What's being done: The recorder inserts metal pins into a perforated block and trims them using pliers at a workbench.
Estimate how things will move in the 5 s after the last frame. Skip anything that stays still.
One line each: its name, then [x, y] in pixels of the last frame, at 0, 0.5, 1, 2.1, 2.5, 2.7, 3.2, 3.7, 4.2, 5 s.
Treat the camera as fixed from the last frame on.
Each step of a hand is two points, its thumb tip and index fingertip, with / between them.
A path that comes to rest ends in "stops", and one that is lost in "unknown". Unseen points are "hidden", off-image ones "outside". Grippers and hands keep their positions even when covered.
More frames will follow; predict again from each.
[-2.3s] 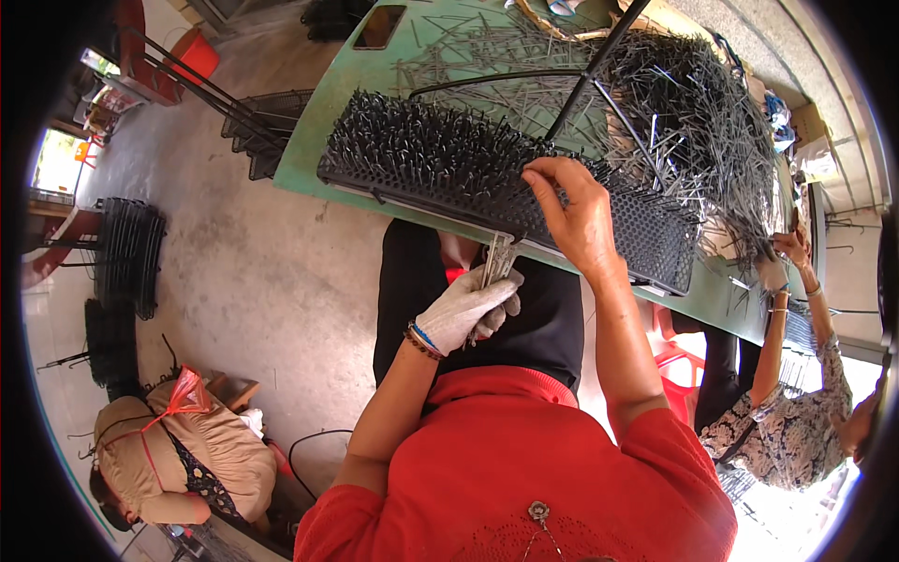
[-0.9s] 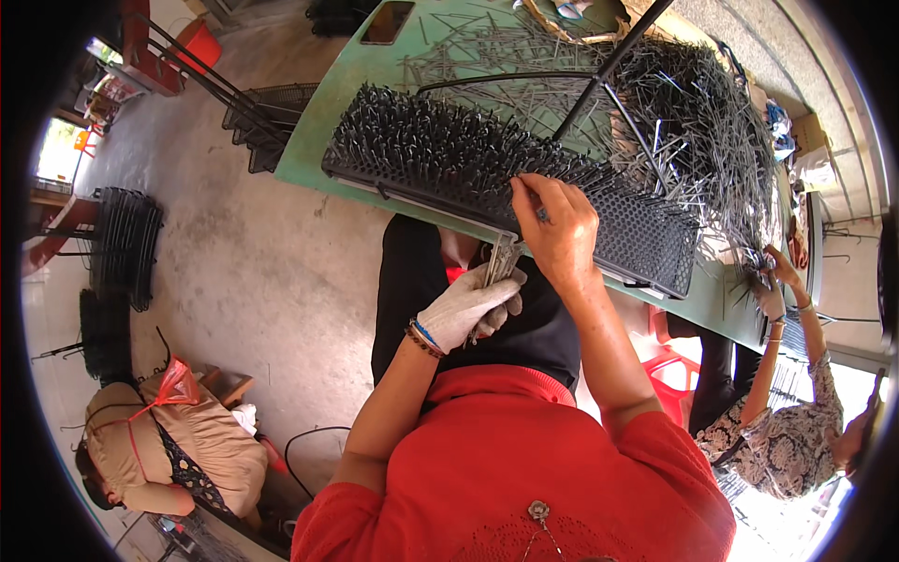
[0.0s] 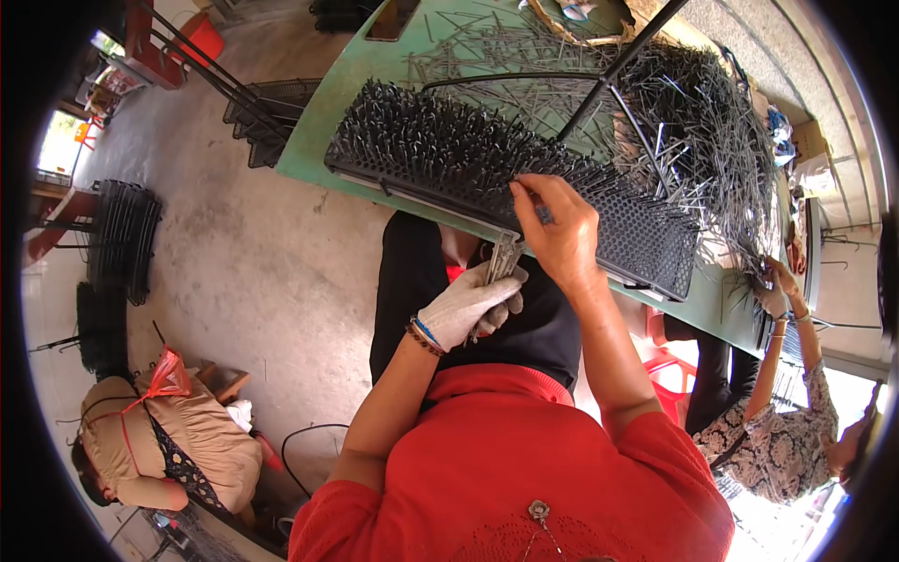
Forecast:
bundle of metal pins: [500, 267] [500, 266] [499, 265] [506, 270] [509, 271] [507, 275] [507, 284] [505, 290] [528, 279] [511, 258]
right hand: [517, 191]/[521, 179] [517, 185]/[522, 175] [534, 189]/[540, 181] [526, 197]/[531, 191] [527, 193]/[531, 188] [532, 189]/[537, 184] [526, 181]/[532, 173] [518, 241]/[520, 233] [573, 219]/[565, 215] [551, 175]/[559, 159]

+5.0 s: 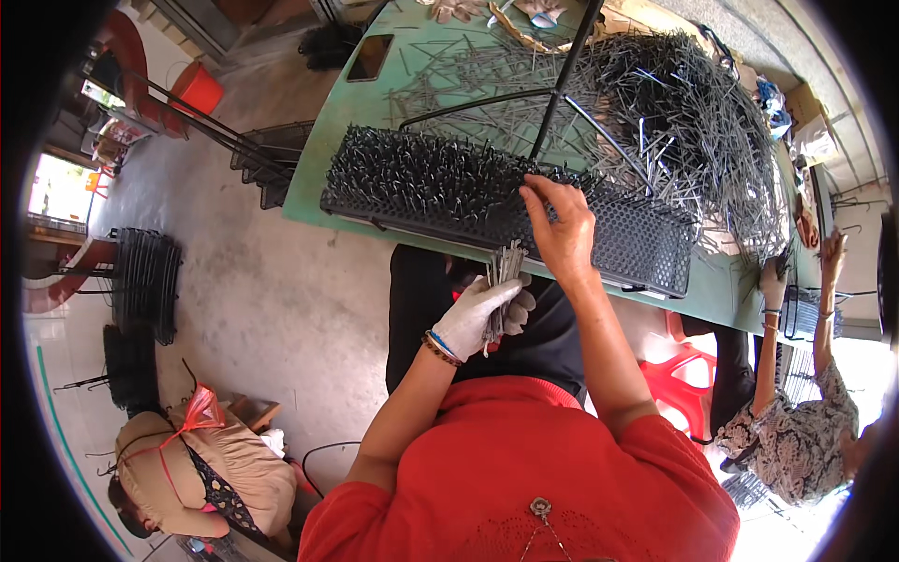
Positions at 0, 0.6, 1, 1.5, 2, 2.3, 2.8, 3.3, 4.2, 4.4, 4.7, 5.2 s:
bundle of metal pins: [501, 277] [510, 283] [509, 284] [505, 282] [503, 283] [502, 280] [517, 277] [526, 277] stops
left hand: [512, 281]/[527, 281] [524, 296]/[531, 285] [526, 300]/[532, 293] [518, 291]/[528, 289] [515, 292]/[527, 290] [514, 288]/[527, 288] [528, 289]/[539, 288] [540, 287]/[549, 290] stops
right hand: [527, 192]/[531, 177] [512, 237]/[516, 222] [546, 200]/[547, 199] [531, 184]/[537, 179] [504, 203]/[509, 197] [523, 210]/[527, 199] [542, 230]/[545, 233] [604, 193]/[599, 195] [584, 178]/[589, 175] [578, 184]/[583, 180] [572, 188]/[575, 181] [572, 195]/[573, 182]

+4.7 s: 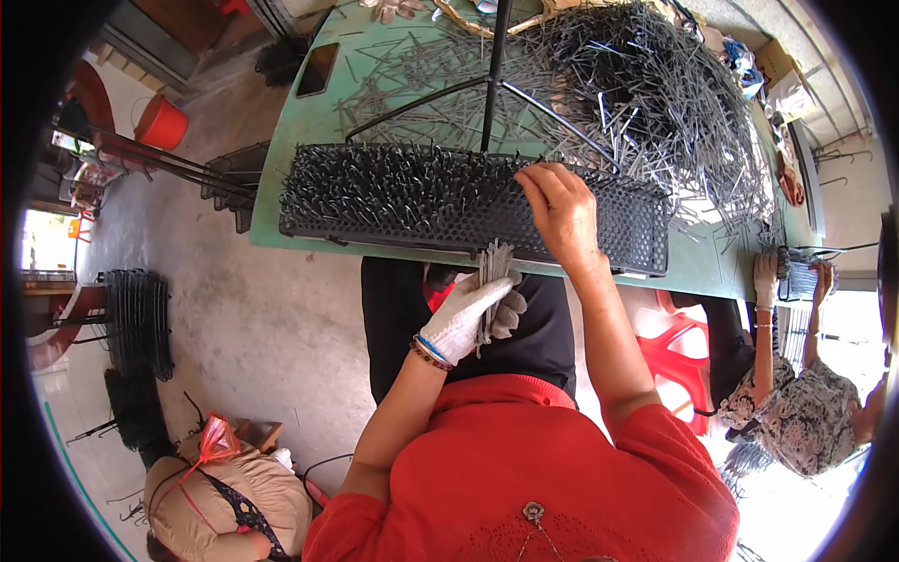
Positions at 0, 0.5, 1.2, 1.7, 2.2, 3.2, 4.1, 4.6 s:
thin metal pin: hidden hidden hidden hidden hidden [512, 266] [514, 263] [510, 294]
right hand: [528, 177]/[531, 169] [529, 185]/[528, 171] [526, 189]/[526, 177] [521, 234]/[520, 235] [539, 173]/[542, 167] [529, 182]/[533, 172] [505, 326]/[502, 313] [527, 254]/[524, 254]

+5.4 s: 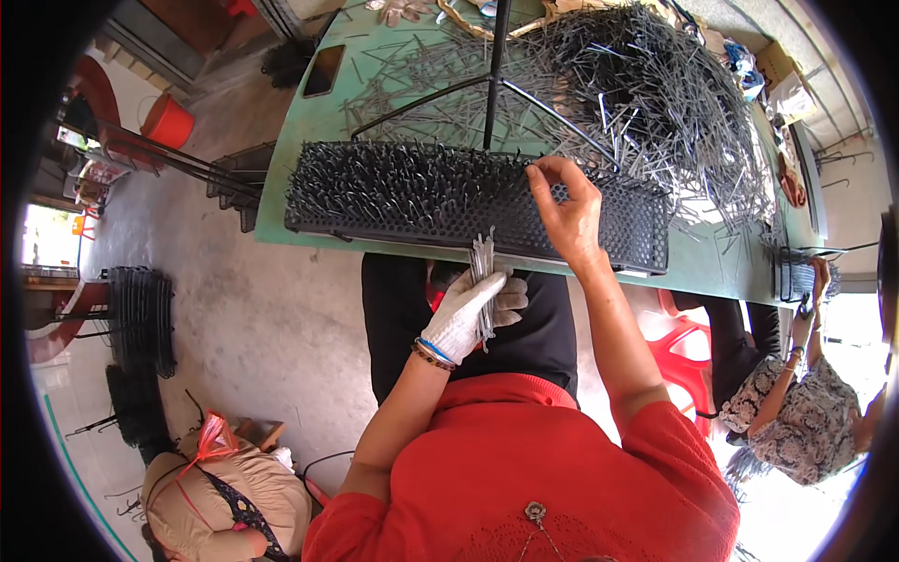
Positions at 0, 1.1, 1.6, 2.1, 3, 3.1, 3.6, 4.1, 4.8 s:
right hand: [532, 173]/[539, 166] [536, 176]/[544, 155] [534, 179]/[542, 157] [527, 184]/[525, 166] [531, 186]/[532, 178] [533, 184]/[535, 177] [522, 179]/[523, 171] [520, 180]/[524, 173] [508, 192]/[508, 181]

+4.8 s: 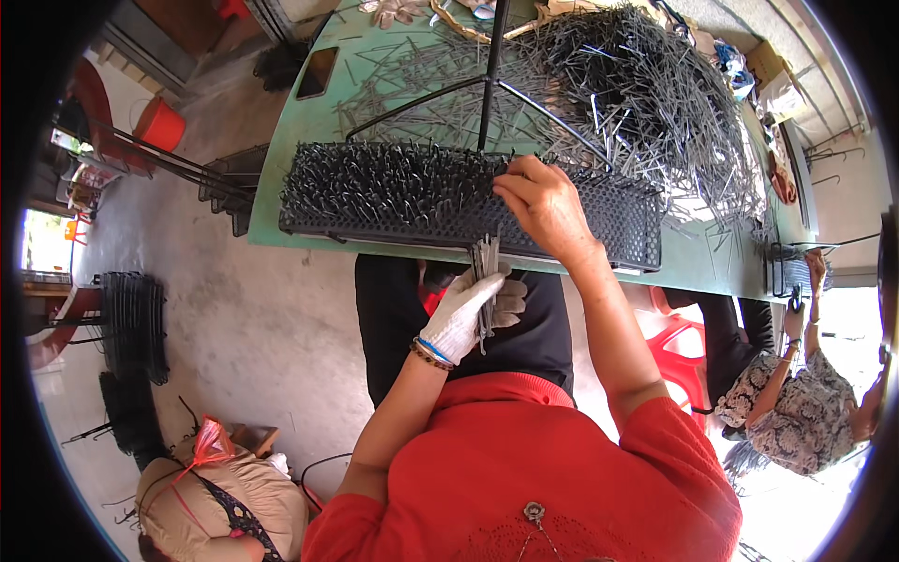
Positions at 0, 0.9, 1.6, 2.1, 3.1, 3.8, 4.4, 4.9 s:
bundle of metal pins: [486, 274] [496, 273] [504, 269] [503, 268] [497, 261] [506, 263] [510, 265] [517, 266]
left hand: [496, 277]/[506, 271] [504, 277]/[519, 269] [514, 270]/[526, 269] [510, 273]/[521, 272] [510, 264]/[519, 271] [520, 269]/[528, 268] [523, 272]/[528, 275] [526, 275]/[534, 275]
right hand: [503, 191]/[502, 181] [517, 237]/[519, 232] [553, 166]/[567, 150] [532, 180]/[536, 168] [539, 212]/[541, 218] [594, 173]/[592, 169] [586, 165]/[585, 161] [588, 168]/[584, 164]

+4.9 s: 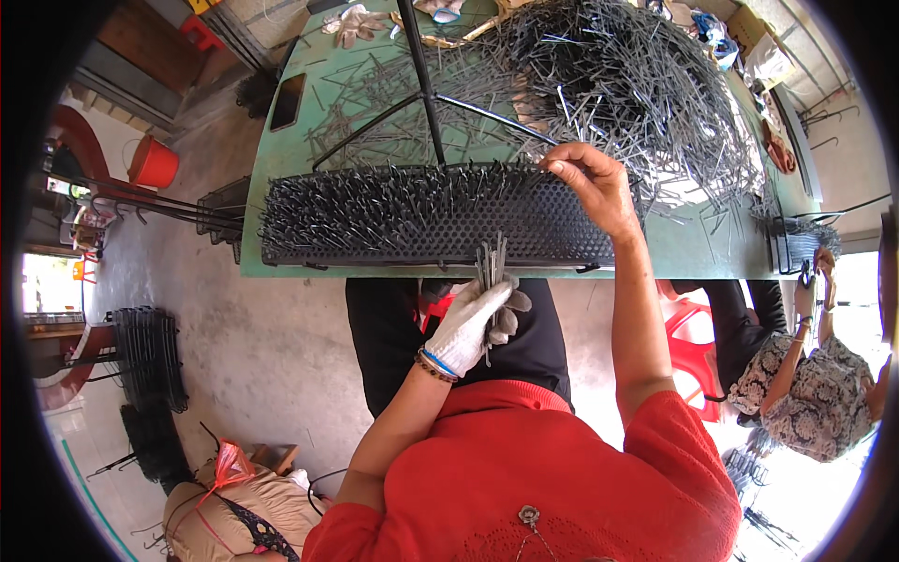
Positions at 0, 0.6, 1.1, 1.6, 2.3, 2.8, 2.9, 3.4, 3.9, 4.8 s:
right hand: [552, 167]/[548, 162] [548, 166]/[545, 161] [546, 171]/[544, 168] [545, 168]/[540, 165] [545, 167]/[539, 160] [538, 170]/[535, 165] [537, 173]/[533, 165] [544, 169]/[545, 159] [538, 173]/[539, 163] [532, 174]/[539, 173]

